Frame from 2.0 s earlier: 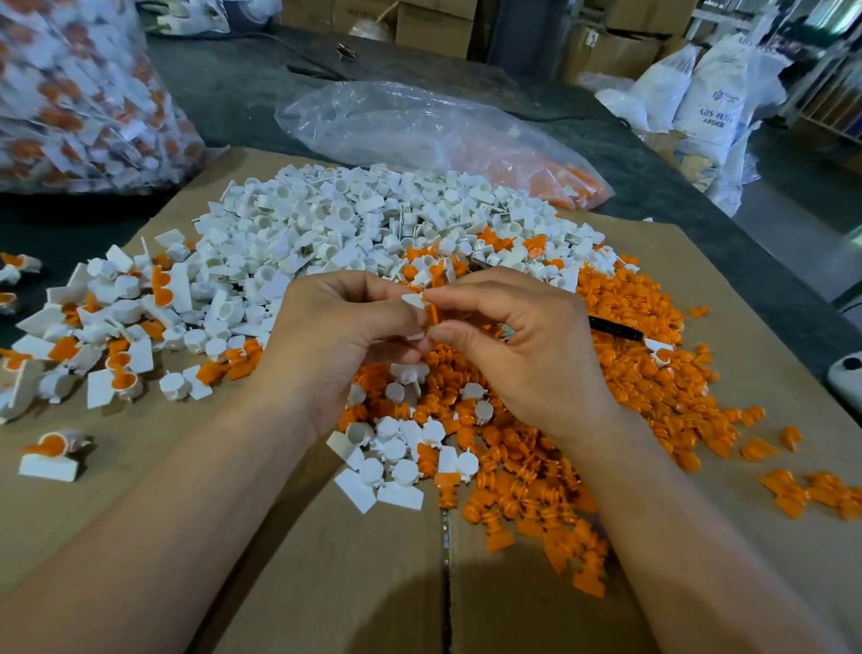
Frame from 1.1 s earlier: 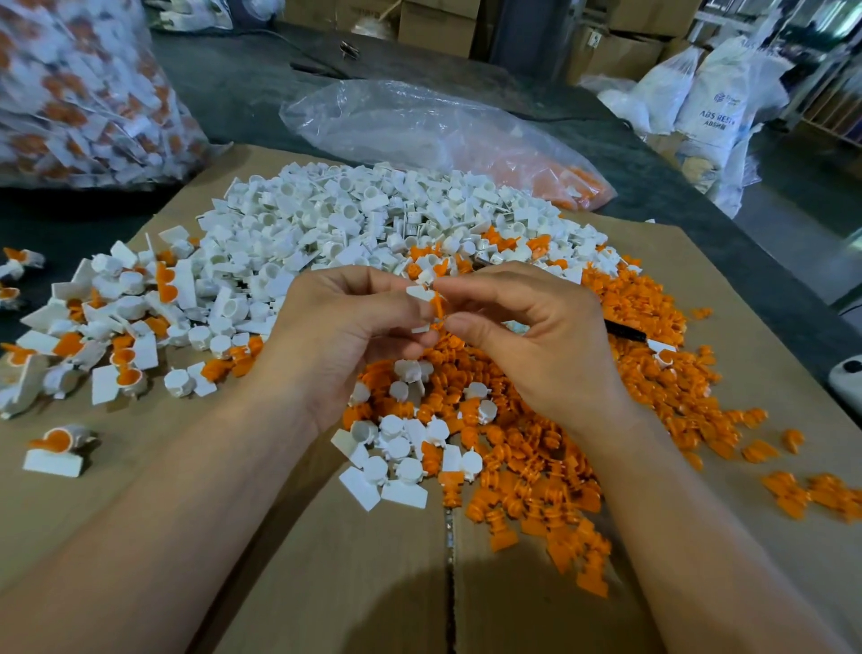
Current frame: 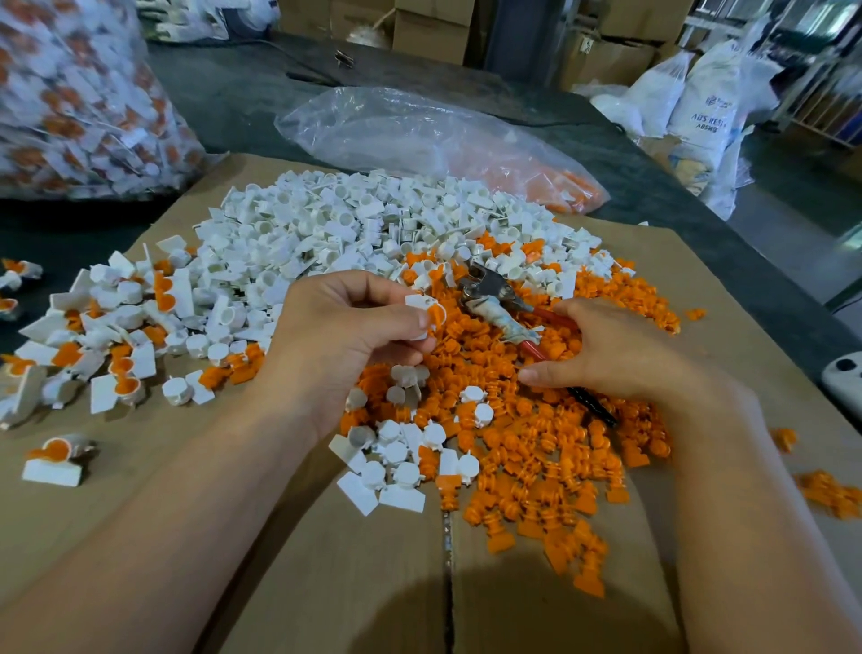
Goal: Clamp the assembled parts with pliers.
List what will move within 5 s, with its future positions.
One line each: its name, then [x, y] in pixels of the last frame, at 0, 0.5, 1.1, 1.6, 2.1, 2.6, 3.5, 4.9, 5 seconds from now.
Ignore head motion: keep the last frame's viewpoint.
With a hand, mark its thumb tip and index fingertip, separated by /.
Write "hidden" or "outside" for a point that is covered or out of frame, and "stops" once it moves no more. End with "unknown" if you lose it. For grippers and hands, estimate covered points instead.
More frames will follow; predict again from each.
cloth-wrapped pliers: [513, 329] [513, 327] [525, 280] [473, 307] [474, 308] [470, 314] [479, 305] [499, 319] [498, 319]
white plastic part: [422, 306] [417, 305] [392, 264] [370, 247] [373, 252] [368, 256] [383, 270] [267, 237] [222, 242]
orange plastic part: [435, 316] [431, 312] [408, 268] [391, 249] [395, 253] [392, 258] [398, 266] [260, 227] [211, 235]
left hand: [429, 323]/[421, 312] [424, 317]/[414, 308] [410, 275]/[395, 268] [393, 259]/[378, 249] [397, 265]/[386, 255] [392, 265]/[388, 263] [389, 275]/[389, 273] [273, 243]/[282, 227] [223, 246]/[245, 230]
right hand: [510, 379]/[541, 298] [515, 352]/[530, 294] [515, 297]/[517, 275] [459, 323]/[468, 275] [455, 325]/[482, 316] [451, 337]/[470, 328] [451, 327]/[489, 316] [469, 340]/[519, 292] [469, 340]/[521, 289]

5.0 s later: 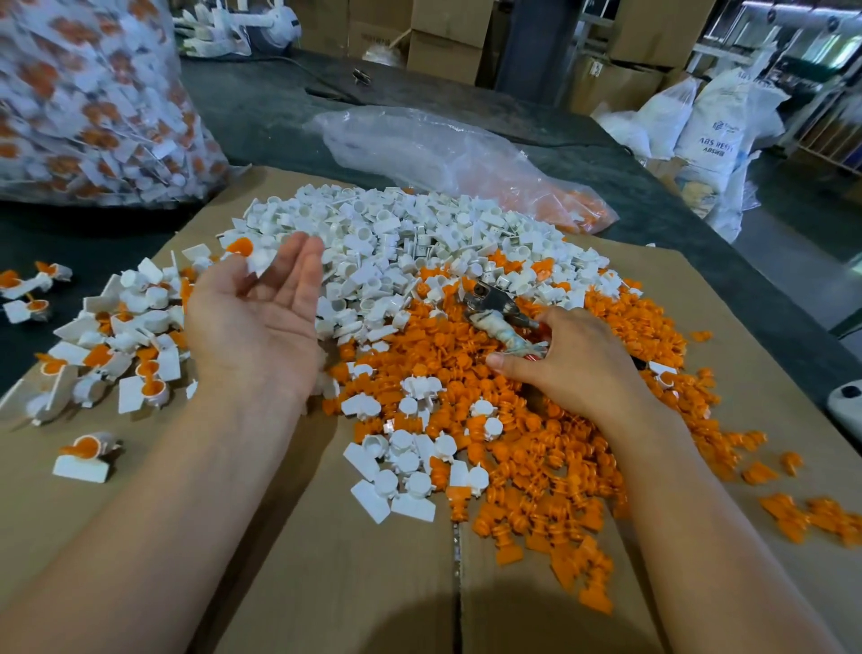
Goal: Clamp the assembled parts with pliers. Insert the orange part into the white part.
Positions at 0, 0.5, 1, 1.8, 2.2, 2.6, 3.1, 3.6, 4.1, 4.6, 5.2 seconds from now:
white plastic part: [256, 256] [144, 266] [63, 252] stops
orange plastic part: [240, 247] [144, 277] hidden hidden hidden hidden hidden hidden hidden hidden hidden
white plastic part: hidden hidden hidden [385, 295] [430, 306] [433, 306] [433, 305] [444, 319] [447, 323] stops
left hand: [251, 258]/[271, 243] [217, 240]/[227, 238] [378, 302]/[391, 262] [386, 293]/[390, 265] [433, 313]/[441, 289] [436, 319]/[443, 292] [436, 321]/[445, 282] [455, 338]/[459, 295] [461, 348]/[463, 302] [464, 356]/[463, 314] [464, 356]/[461, 313]
right hand: [480, 354]/[530, 307] [480, 353]/[527, 312] [481, 350]/[527, 303] [501, 319]/[526, 290] [455, 352]/[462, 339] [447, 353]/[443, 329] [484, 303]/[457, 288] [469, 320]/[450, 307] [456, 328]/[460, 322] [457, 334]/[453, 332] [457, 333]/[454, 328]

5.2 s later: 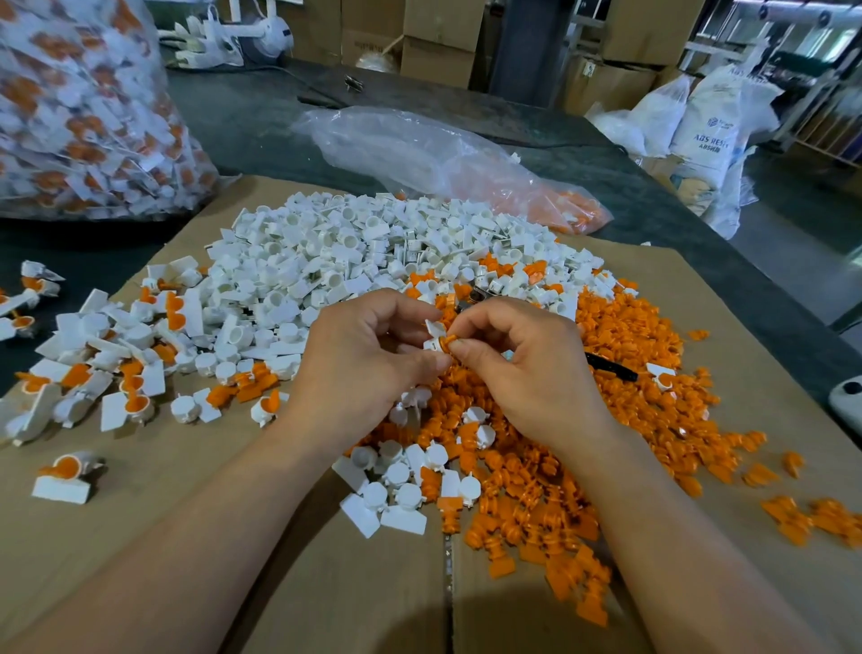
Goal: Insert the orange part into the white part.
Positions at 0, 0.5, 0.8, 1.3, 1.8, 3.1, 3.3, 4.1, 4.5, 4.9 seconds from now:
white plastic part: [435, 336] [434, 336] [435, 329] [431, 315] [424, 311] [422, 321] stops
orange plastic part: [447, 342] [446, 342] [447, 339] [446, 327] [439, 323] [437, 331] [436, 332] [434, 322] [436, 322] [443, 327]
left hand: [453, 363]/[448, 319] [453, 361]/[448, 319] [441, 339]/[447, 320] [435, 328]/[448, 300] [434, 322]/[431, 308] [432, 333]/[426, 327] [433, 336]/[428, 330] [429, 334]/[422, 323] [431, 334]/[422, 321] [440, 333]/[434, 326]
right hand: [446, 339]/[442, 335] [447, 339]/[442, 336] [454, 336]/[446, 329] [430, 337]/[442, 303] [440, 325]/[438, 285] [429, 343]/[436, 276] [433, 339]/[429, 297] [442, 339]/[442, 288] [440, 337]/[442, 277] [444, 333]/[444, 278]

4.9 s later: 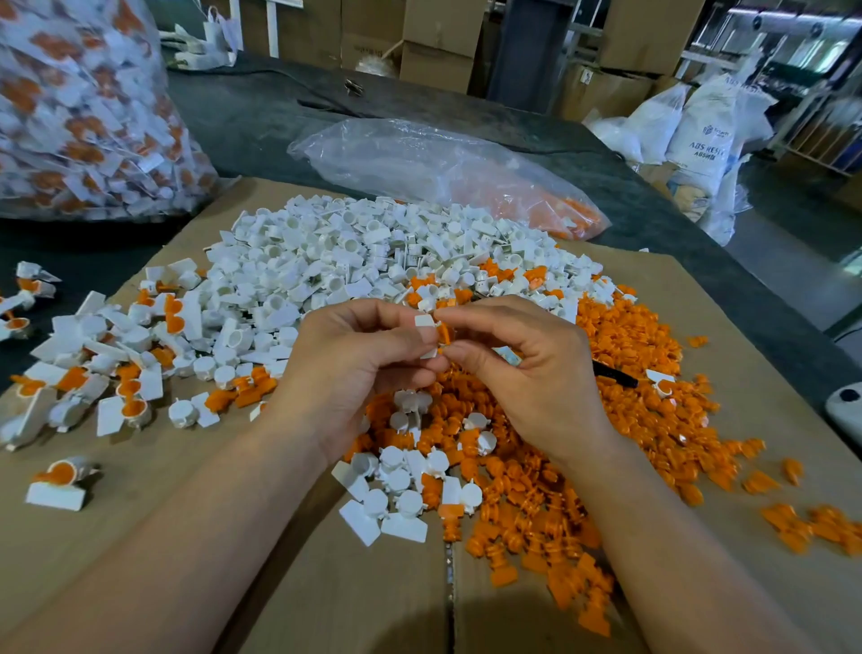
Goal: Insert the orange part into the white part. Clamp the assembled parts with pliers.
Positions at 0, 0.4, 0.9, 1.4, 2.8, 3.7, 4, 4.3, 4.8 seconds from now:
cloth-wrapped pliers: [506, 355] [506, 355] [506, 355] [506, 355] [506, 355] [515, 351] [538, 316] [573, 283] [530, 306]
white plastic part: [426, 328] [428, 329] [425, 326] [428, 326] [424, 323] [412, 316] [405, 312] [400, 301] [393, 280]
orange plastic part: [443, 334] [446, 337] [442, 336] [445, 335] [439, 332] [424, 324] [417, 318] [414, 305] [410, 283]
left hand: [440, 341]/[434, 333] [446, 347]/[437, 335] [440, 338]/[435, 337] [443, 341]/[435, 333] [436, 341]/[426, 325] [424, 327]/[407, 317] [417, 321]/[404, 313] [408, 311]/[400, 305] [406, 290]/[393, 278]
right hand: [444, 341]/[445, 285] [445, 343]/[444, 291] [441, 344]/[444, 292] [443, 343]/[448, 291] [533, 352]/[547, 324] [514, 362]/[538, 314] [535, 336]/[552, 292] [563, 313]/[556, 272] [496, 308]/[511, 316]

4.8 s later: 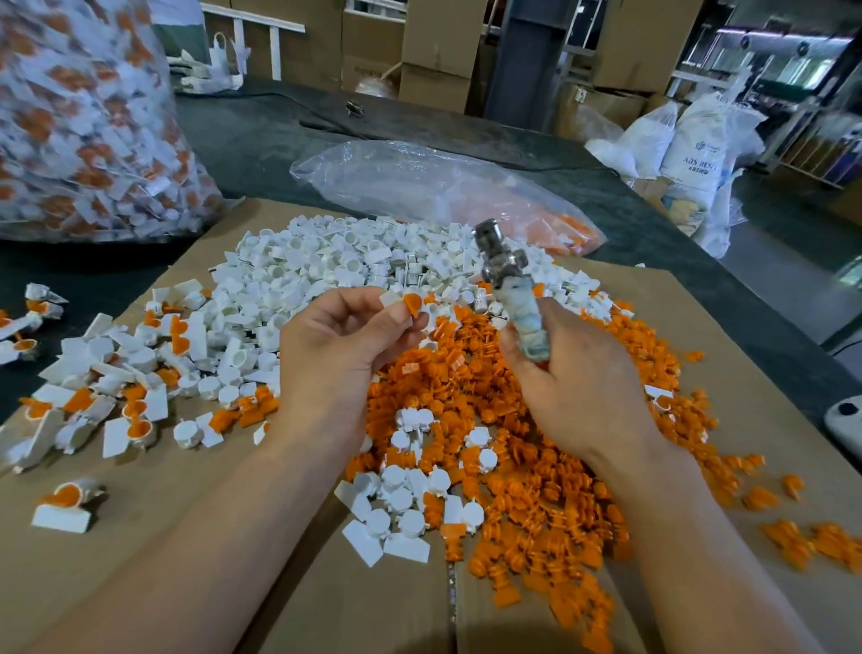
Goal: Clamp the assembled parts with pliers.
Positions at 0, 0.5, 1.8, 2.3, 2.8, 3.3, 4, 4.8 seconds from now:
cloth-wrapped pliers: [529, 330] [470, 354] [467, 362] [458, 366] [456, 368] [503, 338] [509, 359] [504, 371]
white plastic part: [396, 302] [379, 287] [379, 295] [374, 299] [371, 298] [392, 318] [414, 337] [409, 345]
orange plastic part: [412, 305] [400, 290] [398, 298] [392, 302] [390, 301] [405, 310] [428, 339] [422, 339]
left hand: [408, 311]/[396, 300] [398, 295]/[385, 290] [399, 297]/[388, 298] [393, 302]/[384, 298] [392, 303]/[382, 299] [395, 310]/[395, 314] [417, 327]/[424, 324] [412, 332]/[412, 334]
right hand: [497, 328]/[511, 336] [446, 357]/[458, 317] [438, 372]/[461, 367] [435, 378]/[453, 370] [436, 380]/[454, 368] [465, 352]/[505, 345] [476, 368]/[522, 335] [479, 345]/[499, 309]

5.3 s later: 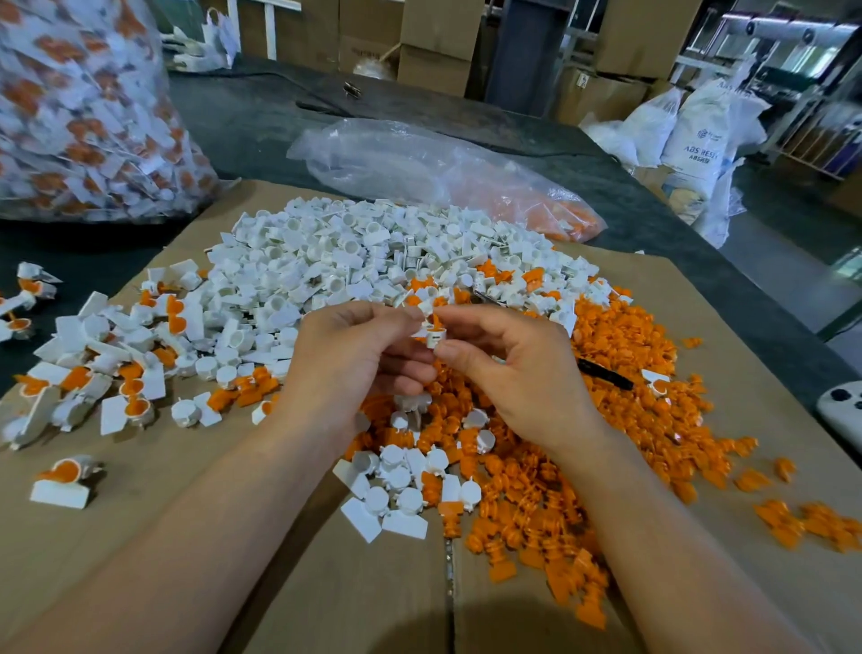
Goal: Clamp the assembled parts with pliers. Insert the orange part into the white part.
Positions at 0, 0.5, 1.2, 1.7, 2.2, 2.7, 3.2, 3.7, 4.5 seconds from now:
white plastic part: [430, 332] [426, 330] [367, 281] [250, 349] [121, 423] stops
orange plastic part: [436, 324] [424, 332] [365, 275] [244, 340] [110, 411] stops
white plastic part: hidden hidden hidden hidden hidden [386, 326] [406, 323] [430, 328] [434, 331]
left hand: [421, 314]/[428, 323] [420, 299]/[427, 323] [370, 295]/[368, 285] unknown
right hand: [431, 345]/[430, 295] [431, 340]/[429, 296] [451, 330]/[443, 298] [504, 295]/[504, 283] [507, 297]/[499, 281] [511, 304]/[505, 297] [471, 333]/[464, 316] [451, 342]/[445, 316] [448, 328]/[446, 317]

